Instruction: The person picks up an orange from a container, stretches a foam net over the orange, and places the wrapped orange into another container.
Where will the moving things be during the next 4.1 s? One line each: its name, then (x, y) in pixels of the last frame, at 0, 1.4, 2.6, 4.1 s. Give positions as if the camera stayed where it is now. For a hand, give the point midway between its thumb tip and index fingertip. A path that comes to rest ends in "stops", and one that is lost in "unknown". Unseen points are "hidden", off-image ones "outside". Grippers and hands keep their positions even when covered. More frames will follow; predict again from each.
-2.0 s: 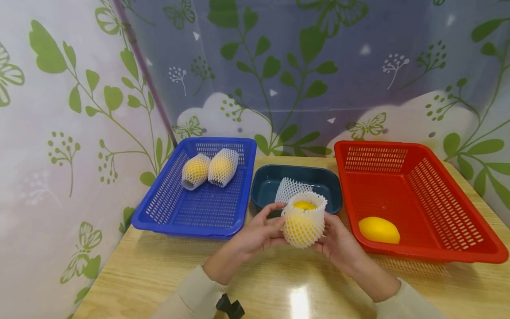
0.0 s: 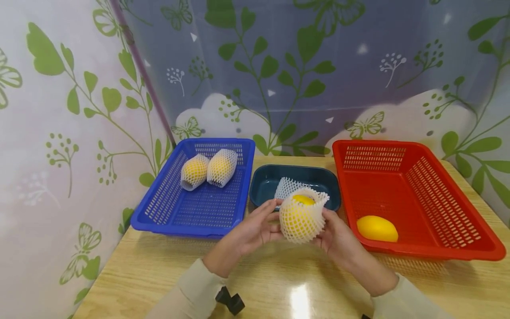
left hand: (281, 199) (284, 206) (290, 205) (284, 206)
right hand: (311, 203) (311, 204) (301, 210) (301, 211)

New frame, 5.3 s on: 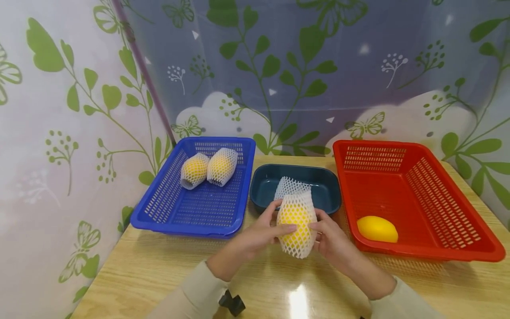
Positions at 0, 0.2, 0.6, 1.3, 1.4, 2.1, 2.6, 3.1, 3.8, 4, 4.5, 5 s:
orange in white foam net: (296, 224) (296, 224) (296, 226) (278, 204) (268, 197) (199, 179) (188, 190) (186, 196) (191, 202) (191, 204) (221, 205) (221, 205)
left hand: (290, 209) (286, 209) (285, 210) (270, 192) (260, 185) (198, 169) (191, 181) (192, 187) (195, 189) (191, 185) (181, 177) (199, 170)
right hand: (305, 212) (303, 212) (301, 214) (299, 194) (295, 192) (237, 198) (228, 201) (230, 206) (229, 207) (228, 208) (226, 206) (245, 203)

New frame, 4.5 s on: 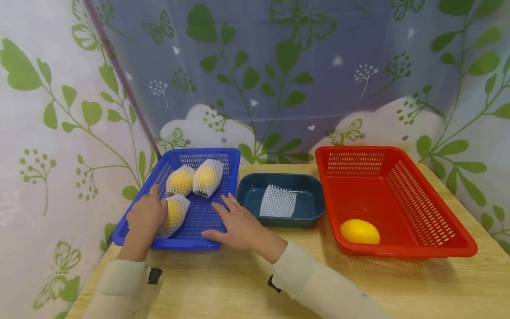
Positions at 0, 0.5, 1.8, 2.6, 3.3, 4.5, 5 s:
bare orange: (359, 233) (359, 233) (359, 233) (359, 233) (356, 229) (354, 226) (355, 217)
left hand: (165, 189) (182, 181) (283, 204) (331, 218) (337, 227) (338, 227) (336, 224)
right hand: (211, 215) (228, 211) (334, 203) (341, 213) (341, 225) (341, 224) (340, 215)

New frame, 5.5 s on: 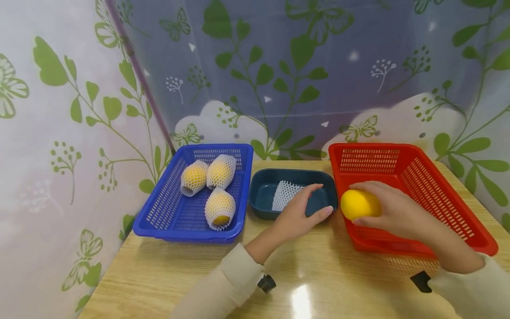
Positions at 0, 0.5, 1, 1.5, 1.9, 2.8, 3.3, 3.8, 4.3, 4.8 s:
bare orange: (360, 206) (328, 207) (310, 217) (305, 224) (302, 218) (302, 215) (300, 221) (299, 223) (295, 238) (292, 244)
left hand: (324, 196) (309, 196) (299, 202) (298, 207) (294, 204) (297, 208) (290, 208) (293, 215) (291, 229) (290, 236)
right hand: (346, 204) (319, 206) (301, 218) (298, 224) (311, 202) (305, 204) (301, 215) (300, 218) (293, 231) (290, 239)

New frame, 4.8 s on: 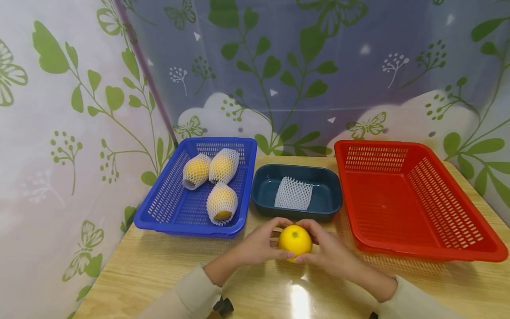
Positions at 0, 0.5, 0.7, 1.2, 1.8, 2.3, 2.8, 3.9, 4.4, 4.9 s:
right hand: (292, 237) (291, 240) (290, 239) (292, 234) (296, 189) (295, 185) (292, 191) (294, 201) (297, 199) (299, 184)

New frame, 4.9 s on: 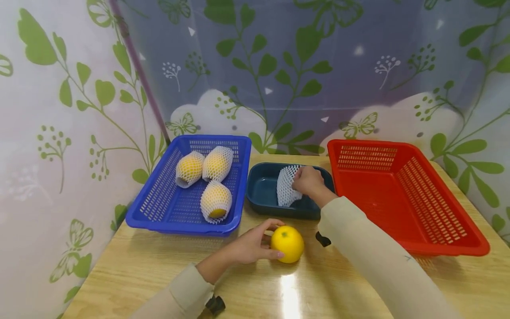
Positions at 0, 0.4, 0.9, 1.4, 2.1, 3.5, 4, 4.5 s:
white foam net sleeve: (289, 185) (291, 174) (294, 185) (296, 200) (283, 221) (284, 231) (287, 222) (288, 234)
left hand: (283, 234) (284, 234) (283, 233) (270, 201) (268, 194) (274, 203) (273, 206) (275, 221)
right hand: (293, 183) (296, 174) (303, 185) (307, 202) (296, 220) (292, 207) (299, 210) (298, 219)

